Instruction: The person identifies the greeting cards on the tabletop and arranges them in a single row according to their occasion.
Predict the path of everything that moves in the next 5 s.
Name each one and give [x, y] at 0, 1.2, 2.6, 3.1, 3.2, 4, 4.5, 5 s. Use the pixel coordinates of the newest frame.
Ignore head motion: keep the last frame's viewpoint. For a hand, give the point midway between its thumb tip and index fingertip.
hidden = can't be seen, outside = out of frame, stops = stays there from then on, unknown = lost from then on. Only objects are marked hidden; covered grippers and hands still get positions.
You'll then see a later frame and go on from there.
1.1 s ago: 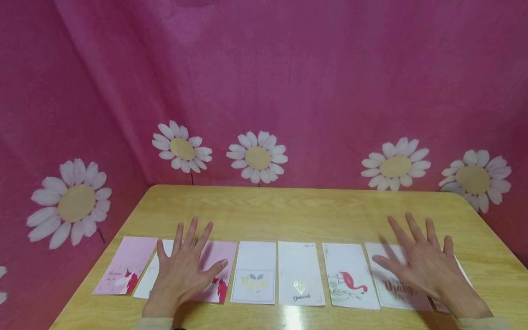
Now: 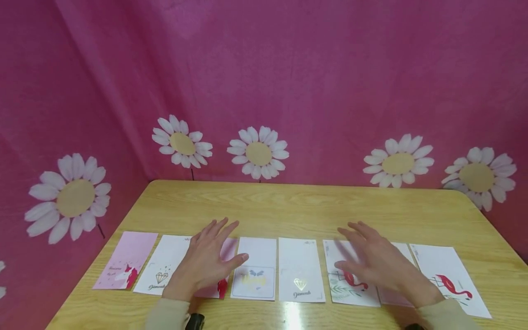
white diamond greeting card: [300, 269] [300, 269] [302, 263] [298, 253] [295, 247] [272, 220] [252, 213] [229, 207]
left hand: [247, 234] [286, 245] [290, 241] [287, 233] [283, 228] [260, 210] [242, 210] [220, 204]
right hand: [337, 242] [311, 250] [313, 248] [311, 238] [309, 232] [290, 220] [269, 214] [246, 212]

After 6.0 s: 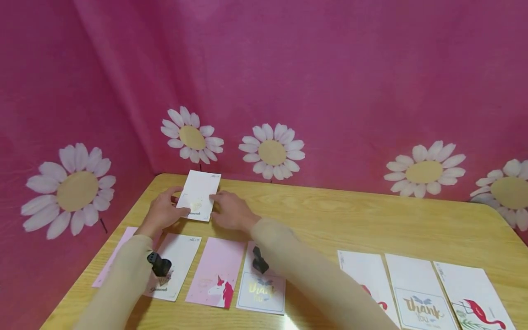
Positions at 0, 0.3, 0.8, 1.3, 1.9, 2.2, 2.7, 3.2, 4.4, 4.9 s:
white diamond greeting card: [198, 195] [188, 195] [179, 197] stops
white diamond greeting card: [176, 266] [176, 266] [176, 266] [176, 266] [176, 266] [176, 266] [167, 262] [168, 256] [204, 209] [211, 199]
left hand: [193, 197] [184, 197] [176, 200] [176, 206] [174, 219] [176, 241] [171, 242] [169, 233] [196, 198] [204, 196]
right hand: [216, 203] [206, 204] [196, 207] [195, 207] [200, 225] [202, 245] [203, 243] [203, 237] [227, 202] [230, 198]

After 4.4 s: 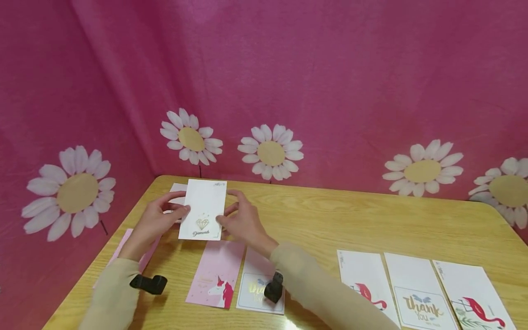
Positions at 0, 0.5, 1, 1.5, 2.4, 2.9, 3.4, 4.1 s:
white diamond greeting card: [203, 209] [210, 200] [214, 202] [209, 204] [208, 205] [208, 206] [211, 203] [211, 203]
left hand: [196, 199] [203, 197] [197, 197] [199, 203] [200, 202] [200, 202] [197, 199] [219, 247]
right hand: [226, 203] [229, 199] [229, 200] [225, 203] [226, 209] [226, 211] [229, 206] [234, 244]

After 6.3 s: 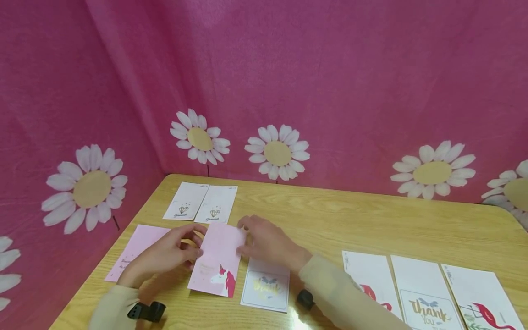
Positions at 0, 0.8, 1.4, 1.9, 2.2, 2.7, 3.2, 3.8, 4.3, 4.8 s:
pink unicorn greeting card: [218, 259] [235, 225] [252, 214] [256, 209] stops
left hand: [214, 239] [224, 213] [241, 200] [249, 196] [249, 196] [250, 200] [249, 205] [245, 198] [190, 214] unknown
right hand: [242, 236] [259, 214] [271, 207] [272, 205] [269, 205] [267, 207] [267, 212] [268, 206] [264, 205] [245, 219]

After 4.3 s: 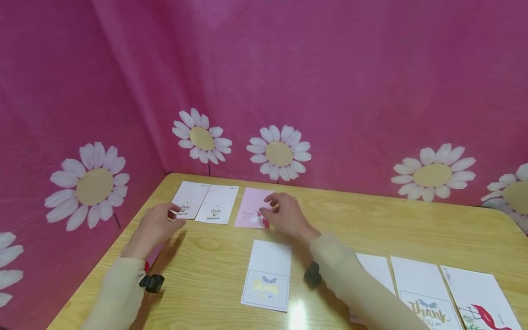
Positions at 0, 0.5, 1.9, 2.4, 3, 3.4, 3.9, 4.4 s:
pink unicorn greeting card: [153, 256] hidden [214, 235] [243, 220] [266, 209] [281, 207] [291, 210] [288, 211]
right hand: [266, 205] [247, 219] [237, 215] [263, 203] [285, 199] [295, 200] [304, 204] [301, 209]

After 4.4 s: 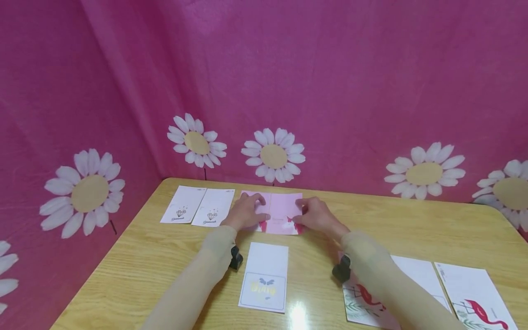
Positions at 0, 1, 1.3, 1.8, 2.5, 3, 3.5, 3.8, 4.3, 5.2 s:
white thank-you card: [265, 276] [265, 276] [265, 276] [265, 276] [268, 278] [269, 279] [268, 277] [269, 275] [270, 270] [303, 234]
left hand: [271, 208] [271, 208] [268, 204] [261, 240] [263, 262] [264, 261] [258, 262] [258, 263] [263, 253] [288, 222]
right hand: [296, 210] [296, 219] [295, 214] [290, 235] [287, 262] [287, 260] [288, 260] [290, 261] [291, 253] [323, 220]

